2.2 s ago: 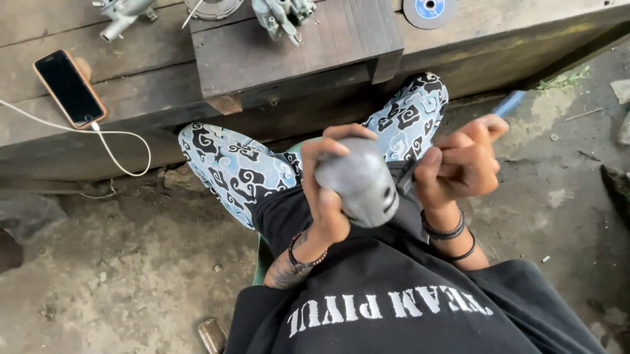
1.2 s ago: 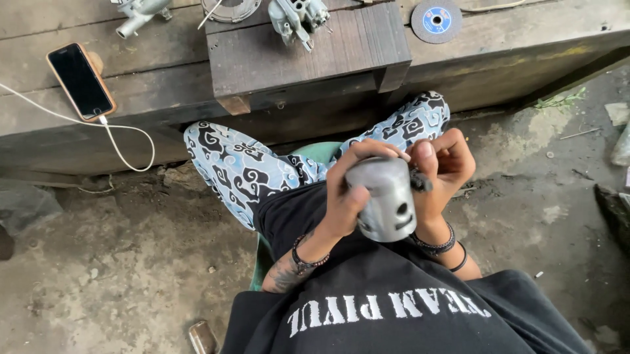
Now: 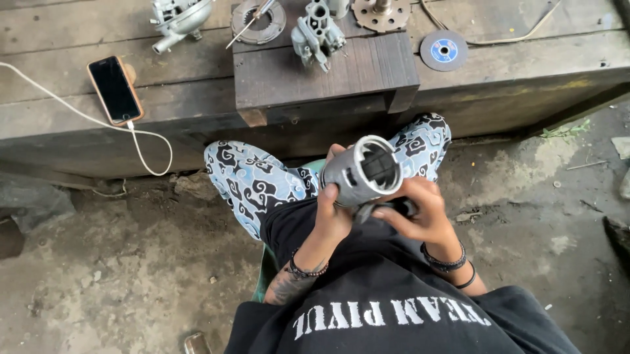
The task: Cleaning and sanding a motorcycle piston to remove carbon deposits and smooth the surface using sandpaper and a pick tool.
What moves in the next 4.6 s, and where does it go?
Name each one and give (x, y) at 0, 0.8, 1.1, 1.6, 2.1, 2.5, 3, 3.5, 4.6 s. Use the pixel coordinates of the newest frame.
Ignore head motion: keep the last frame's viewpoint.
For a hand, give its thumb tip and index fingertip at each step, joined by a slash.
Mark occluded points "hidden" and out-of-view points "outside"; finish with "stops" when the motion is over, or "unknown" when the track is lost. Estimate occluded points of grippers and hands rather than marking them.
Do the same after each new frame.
silver motorcycle piston: (361, 174) (352, 178) (364, 185) (351, 175) (355, 183) (359, 183) (345, 175) (340, 174) (350, 179)
blue-handled tool with sandpaper: (389, 207) (395, 208) (413, 198) (397, 199) (401, 196) (408, 195) (389, 206) (379, 211) (390, 201)
left hand: (336, 174)/(339, 137) (354, 209)/(350, 145) (366, 216)/(363, 146) (372, 197)/(329, 142) (363, 209)/(343, 144) (365, 213)/(346, 141) (350, 207)/(331, 142) (346, 208)/(323, 138) (347, 207)/(338, 147)
right hand: (375, 209)/(378, 201) (384, 215)/(389, 207) (403, 201)/(408, 189) (385, 210)/(393, 199) (394, 200)/(403, 187) (397, 198)/(401, 188) (379, 210)/(380, 202) (371, 213)/(369, 206) (379, 204)/(382, 196)

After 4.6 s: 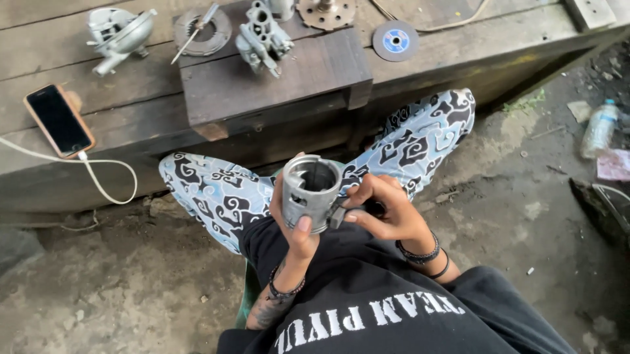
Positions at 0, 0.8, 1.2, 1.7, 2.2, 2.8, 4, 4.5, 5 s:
silver motorcycle piston: (310, 193) (348, 216) (345, 205) (347, 204) (349, 206) (349, 209) (366, 214) (362, 217) (413, 166)
blue-handled tool with sandpaper: (354, 208) (363, 170) (354, 165) (355, 164) (359, 166) (357, 167) (370, 166) (370, 173) (427, 180)
left hand: (310, 223)/(296, 162) (348, 240)/(370, 189) (350, 242)/(374, 196) (354, 236)/(376, 193) (354, 234)/(368, 207) (354, 238)/(369, 204) (369, 243)/(381, 211) (369, 254)/(379, 207) (425, 182)/(424, 157)
right hand: (344, 213)/(346, 204) (385, 180)/(375, 158) (429, 129)/(438, 131) (487, 155)/(483, 145) (476, 79)/(480, 62) (478, 144)/(476, 144) (522, 78)/(541, 58) (375, 164)/(374, 146) (454, 137)/(450, 130)

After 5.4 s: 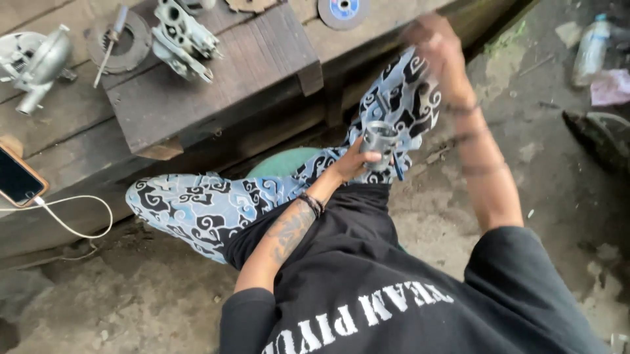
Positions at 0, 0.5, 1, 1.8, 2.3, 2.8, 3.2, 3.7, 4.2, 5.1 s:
silver motorcycle piston: (379, 147) (388, 147) (392, 150) (402, 146) (404, 155) (384, 173) (301, 265) (339, 239) (275, 270) (156, 278)
blue-handled tool with sandpaper: (391, 136) (402, 163) (401, 164) (400, 127) (402, 126) (395, 156) (285, 192) (326, 183) (247, 214) hidden
left hand: (382, 155)/(393, 140) (393, 161)/(397, 146) (396, 166)/(400, 147) (404, 163)/(407, 133) (408, 172)/(415, 144) (390, 200)/(385, 154) (303, 293)/(307, 236) (348, 267)/(331, 216) (294, 301)/(261, 246) (193, 294)/(172, 237)
right hand: (429, 39)/(419, 18) (390, 102)/(379, 99) (419, 75)/(407, 54) (424, 60)/(413, 32) (417, 73)/(413, 47) (345, 116)/(341, 115) (180, 241)/(180, 243) (244, 266)/(250, 266) (220, 292)/(233, 263) (231, 177)/(223, 179)

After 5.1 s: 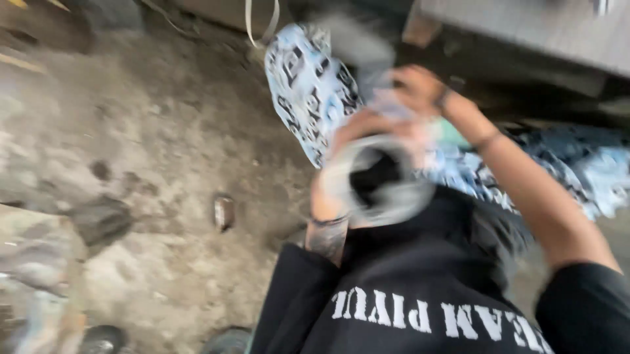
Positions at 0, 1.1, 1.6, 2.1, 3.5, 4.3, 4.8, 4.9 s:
silver motorcycle piston: (377, 181) outside outside outside (578, 261) (460, 163) (535, 186) (532, 192)
blue-handled tool with sandpaper: hidden outside outside outside (559, 169) (538, 228) (577, 212) (584, 213)
green plastic chair: (443, 143) (320, 200) (414, 191) (421, 186) (431, 162) stops
left hand: (404, 231)/(439, 164) outside outside (507, 3)/outside (587, 302)/(624, 234) (463, 172)/(448, 125) (542, 223)/(555, 140) (545, 233)/(556, 149)
right hand: (391, 93)/(380, 87) (445, 138)/(436, 148) (455, 128)/(438, 136) (407, 144)/(417, 160) (591, 242)/(561, 205) (581, 255)/(561, 237) (584, 227)/(541, 235) (596, 227)/(559, 237)

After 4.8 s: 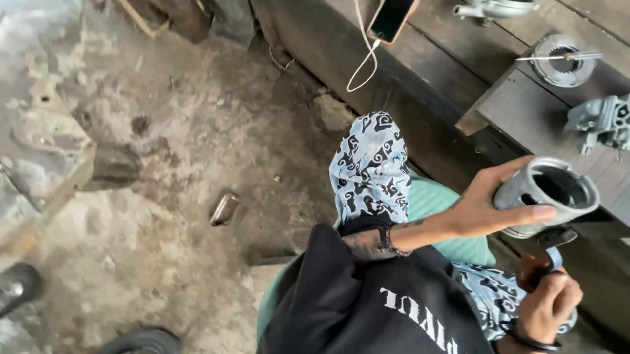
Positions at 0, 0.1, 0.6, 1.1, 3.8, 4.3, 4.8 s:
silver motorcycle piston: (544, 196) (544, 192) (537, 203) (536, 185) (465, 192) (501, 162) (556, 228)
blue-handled tool with sandpaper: (553, 258) (558, 254) (578, 249) (549, 244) (480, 275) (494, 230) (518, 266)
left hand: (546, 212)/(559, 177) (549, 211)/(561, 175) (530, 226)/(548, 172) (533, 194)/(549, 155) (467, 203)/(485, 160) (510, 199)/(522, 138) (553, 278)/(589, 201)
right hand: (556, 268)/(525, 272) (565, 263)/(539, 271) (549, 261)/(553, 261) (553, 257)/(525, 274) unknown

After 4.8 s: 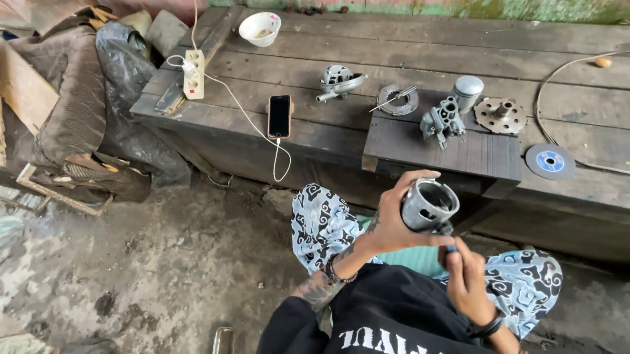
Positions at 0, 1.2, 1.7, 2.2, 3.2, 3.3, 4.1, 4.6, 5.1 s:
silver motorcycle piston: (429, 206) (413, 208) (405, 200) (411, 206) (400, 210) (410, 218) (399, 208) (410, 209) (413, 205)
blue-handled tool with sandpaper: (450, 246) (445, 244) (430, 242) (435, 251) (422, 253) (442, 245) (414, 255) (433, 249) (449, 239)
left hand: (447, 240)/(436, 177) (425, 228)/(422, 181) (415, 217)/(414, 172) (420, 224)/(422, 184) (405, 226)/(410, 183) (411, 233)/(417, 192) (380, 207)/(410, 183) (404, 219)/(414, 183) (422, 224)/(416, 177)
right hand: (454, 250)/(443, 261) (450, 250)/(433, 261) (438, 249)/(432, 268) (444, 256)/(435, 276) (434, 261)/(419, 275) (450, 258)/(431, 270) (423, 261)/(411, 278) (441, 260)/(425, 249) (454, 250)/(445, 267)

